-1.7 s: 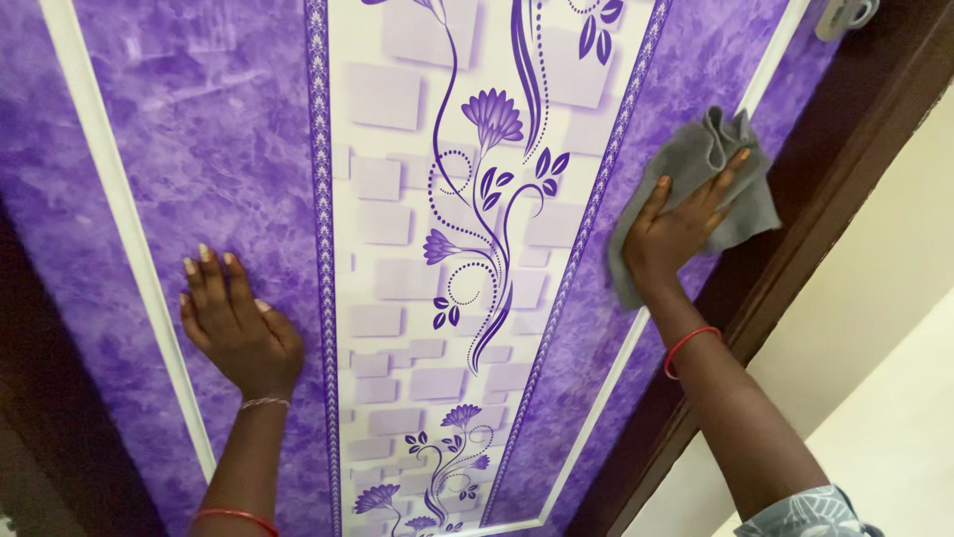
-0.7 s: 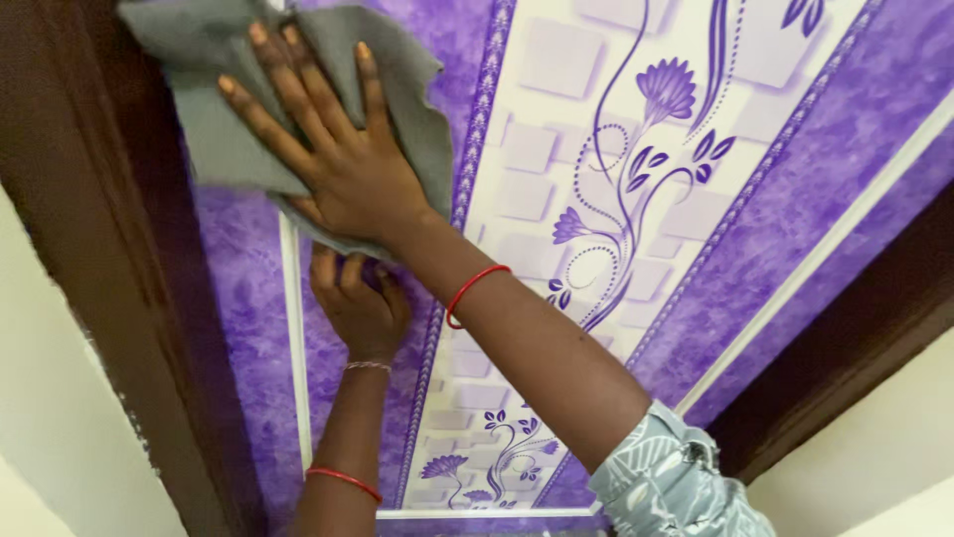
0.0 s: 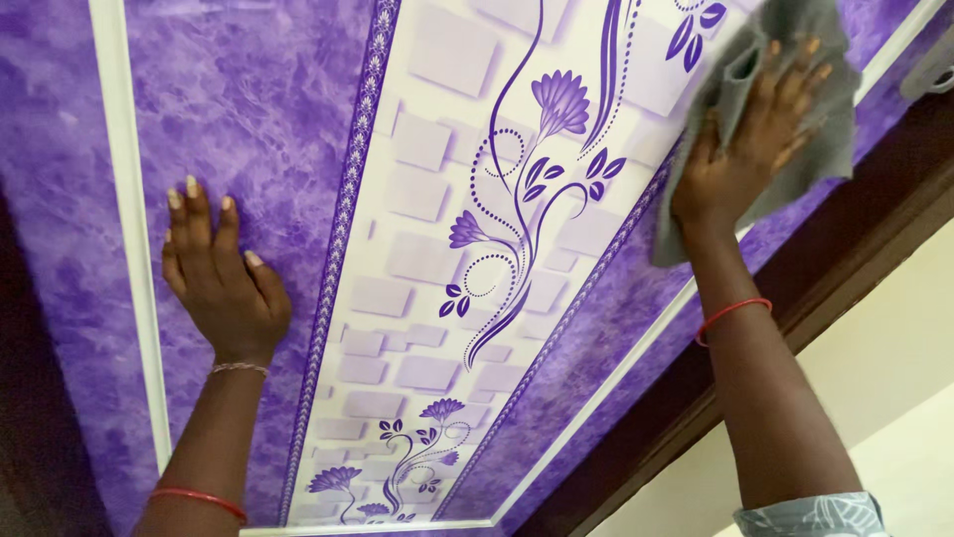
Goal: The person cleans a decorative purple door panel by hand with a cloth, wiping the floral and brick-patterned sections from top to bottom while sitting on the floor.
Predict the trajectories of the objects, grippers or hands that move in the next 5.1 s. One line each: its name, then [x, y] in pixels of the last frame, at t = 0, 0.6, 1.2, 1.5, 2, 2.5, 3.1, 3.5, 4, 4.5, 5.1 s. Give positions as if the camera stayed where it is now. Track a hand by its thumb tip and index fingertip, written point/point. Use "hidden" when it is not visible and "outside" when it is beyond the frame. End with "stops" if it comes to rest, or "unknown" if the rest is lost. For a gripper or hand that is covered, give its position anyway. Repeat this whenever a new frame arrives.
grey cleaning cloth: [760, 119] [620, 121] [472, 130] [735, 153] [662, 270] [487, 87] [401, 139] [729, 178] [700, 209] [364, 15] [603, 58]
left hand: [245, 251]/[224, 195] [251, 263]/[225, 210] [246, 250]/[213, 195] [247, 255]/[215, 196] [246, 262]/[220, 207] [266, 265]/[219, 215] [239, 274]/[210, 223] [238, 228]/[256, 156] [244, 194]/[249, 116] [230, 212]/[216, 146] [211, 189]/[198, 121]
right hand: [701, 111]/[763, 62] [600, 104]/[662, 98] [437, 173]/[409, 89] [663, 134]/[715, 81] [636, 243]/[684, 250] [410, 51]/[491, 14] [356, 214]/[337, 120] [675, 191]/[724, 136] [614, 232]/[649, 157] [260, 92]/outside [542, 113]/[539, 18]

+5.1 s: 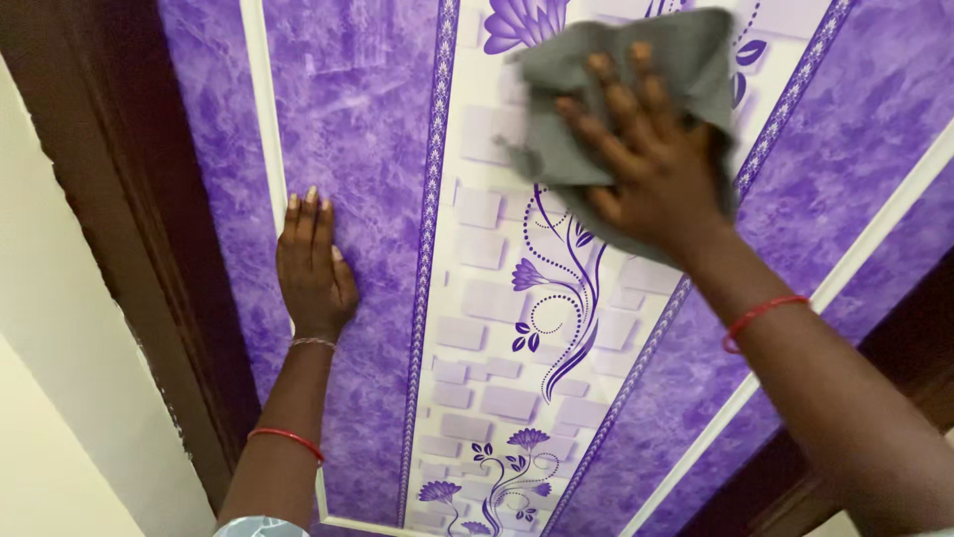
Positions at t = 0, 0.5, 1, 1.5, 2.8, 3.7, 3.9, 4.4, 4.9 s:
grey cleaning cloth: [629, 127] [867, 167] [703, 204] [349, 126] [844, 238] [430, 128] [324, 166] [608, 166] [851, 196]
left hand: [331, 248]/[325, 203] [326, 245]/[322, 196] [333, 250]/[330, 195] [329, 243]/[306, 199] [313, 240]/[292, 192] [311, 249]/[294, 206] [321, 253]/[293, 209] [312, 245]/[308, 195] [315, 242]/[306, 192]
right hand: [582, 176]/[564, 104] [789, 183]/[862, 120] [614, 214]/[655, 141] [308, 181]/[283, 96] [778, 239]/[859, 202] [367, 174]/[360, 89] [300, 220]/[276, 151] [549, 213]/[546, 148] [783, 203]/[848, 172]

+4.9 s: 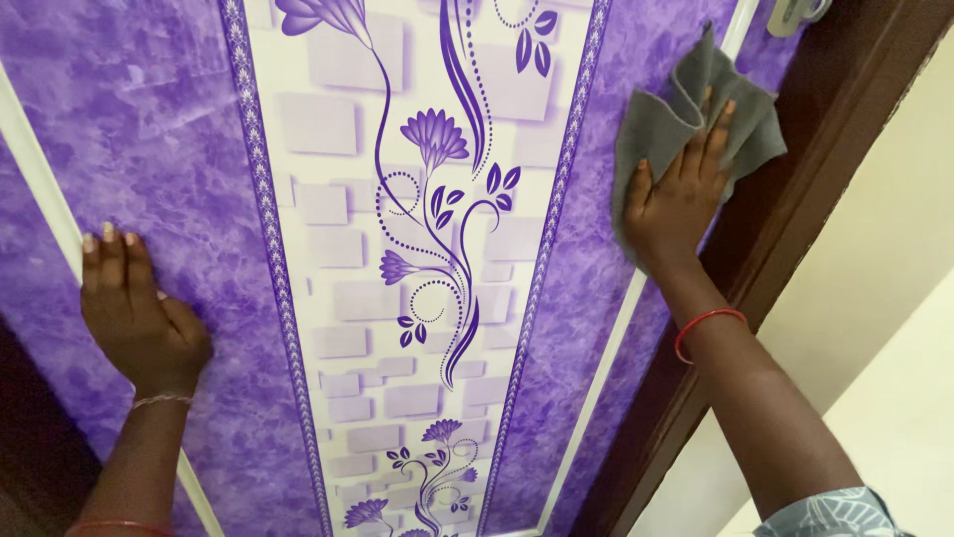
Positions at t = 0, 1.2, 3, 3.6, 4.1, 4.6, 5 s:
grey cleaning cloth: [695, 146] [197, 220] [194, 133] [452, 176] [720, 158] [602, 166] [307, 139]
left hand: [159, 290]/[131, 235] [174, 307]/[136, 260] [180, 327]/[134, 281] [178, 329]/[157, 275] [174, 325]/[153, 274] [260, 342]/[180, 273] [159, 405]/[219, 323]
right hand: [640, 162]/[689, 124] [187, 285]/[149, 232] [89, 120]/[145, 127] [415, 230]/[398, 158] [669, 178]/[718, 146] [536, 164]/[589, 151] [245, 177]/[223, 77]

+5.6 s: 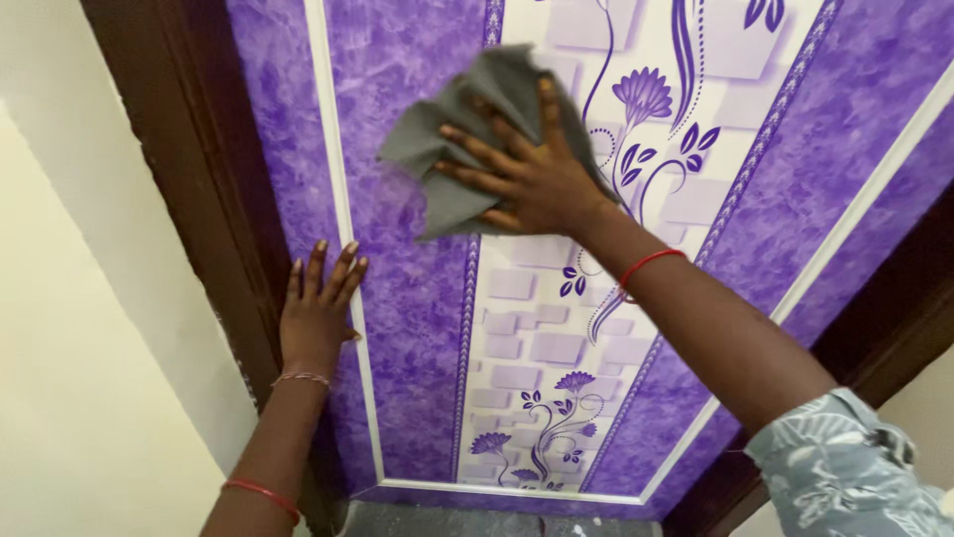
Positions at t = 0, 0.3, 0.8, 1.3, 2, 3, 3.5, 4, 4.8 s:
grey cleaning cloth: [492, 146] [784, 72] [899, 107] outside [552, 50] [910, 120] [772, 89] [454, 73] [717, 99]
left hand: [356, 337]/[365, 261] [387, 317]/[398, 295] [377, 186]/[383, 182] [370, 168]/[368, 181] [399, 182]/[369, 206] [361, 186]/[355, 209] [373, 195]/[367, 204] [368, 187]/[361, 204] [354, 203]/[357, 203]
right hand: [468, 223]/[437, 164] [696, 115]/[719, 37] [851, 126]/[926, 82] [669, 27]/outside [517, 117]/[503, 45] [835, 164]/[898, 122] [704, 128]/[745, 69] [373, 69]/[391, 48] [651, 138]/[663, 73]

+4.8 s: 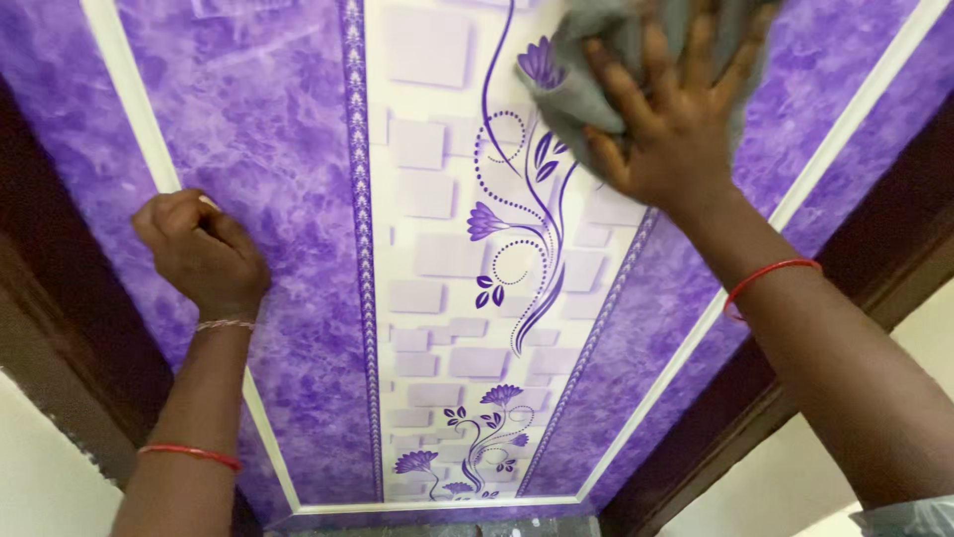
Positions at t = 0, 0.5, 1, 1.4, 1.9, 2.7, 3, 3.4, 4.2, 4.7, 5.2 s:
grey cleaning cloth: [656, 82] [780, 111] [479, 72] [230, 134] [567, 114] [812, 88] [700, 115] [442, 237] [804, 70] outside [178, 107]
left hand: [212, 214]/[217, 214] [227, 242]/[207, 180] [232, 249]/[208, 183] [226, 248]/[182, 209] [219, 234]/[190, 185] [215, 234]/[193, 177] [215, 236]/[198, 181] [219, 239]/[207, 188] [216, 233]/[199, 178] [219, 232]/[194, 177] [225, 236]/[184, 200]
right hand: [583, 128]/[593, 47] [695, 143]/[746, 95] [365, 122]/[393, 0] [216, 230]/[161, 141] [516, 197]/[501, 127] [725, 147]/[764, 113] [619, 161]/[655, 112] [434, 296]/[401, 245] [711, 114]/[763, 39] outside [189, 204]/[168, 146]

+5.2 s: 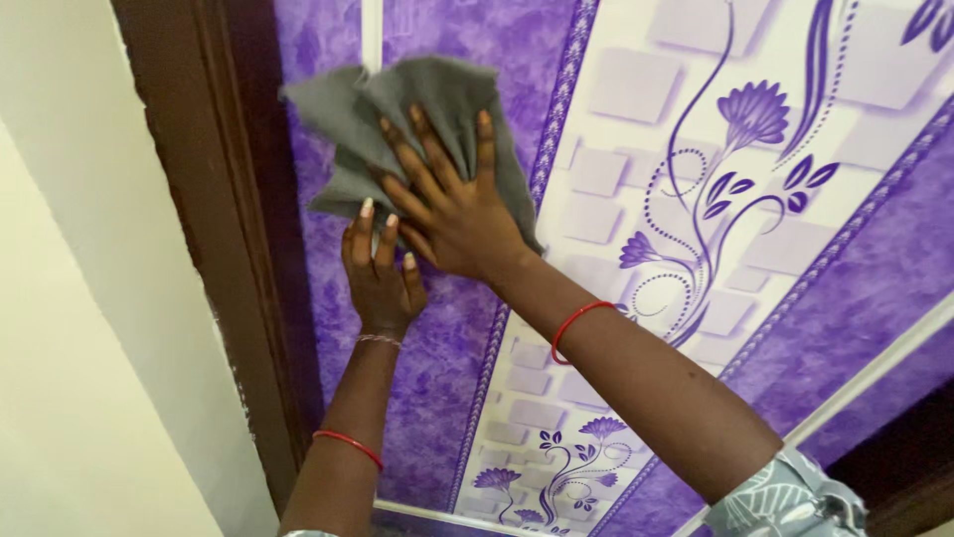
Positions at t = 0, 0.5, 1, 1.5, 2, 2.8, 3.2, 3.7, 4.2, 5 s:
grey cleaning cloth: [410, 146] [930, 172] [752, 269] [743, 262] [478, 134] [799, 212] [868, 252] [502, 137] [593, 167] [946, 213]
left hand: [408, 251]/[391, 217] [378, 250]/[377, 206] [592, 296]/[638, 267] [761, 263]/[825, 206] [532, 113]/[491, 58] [852, 229]/[922, 175] [911, 275]/outside [555, 107]/[533, 47] [638, 140]/[605, 84] outside
right hand: [395, 220]/[394, 174] [773, 232]/[817, 163] [693, 316]/[695, 260] [769, 298]/[753, 261] [915, 278]/outside outside outside [922, 308]/[950, 268] [904, 302]/outside [912, 301]/outside

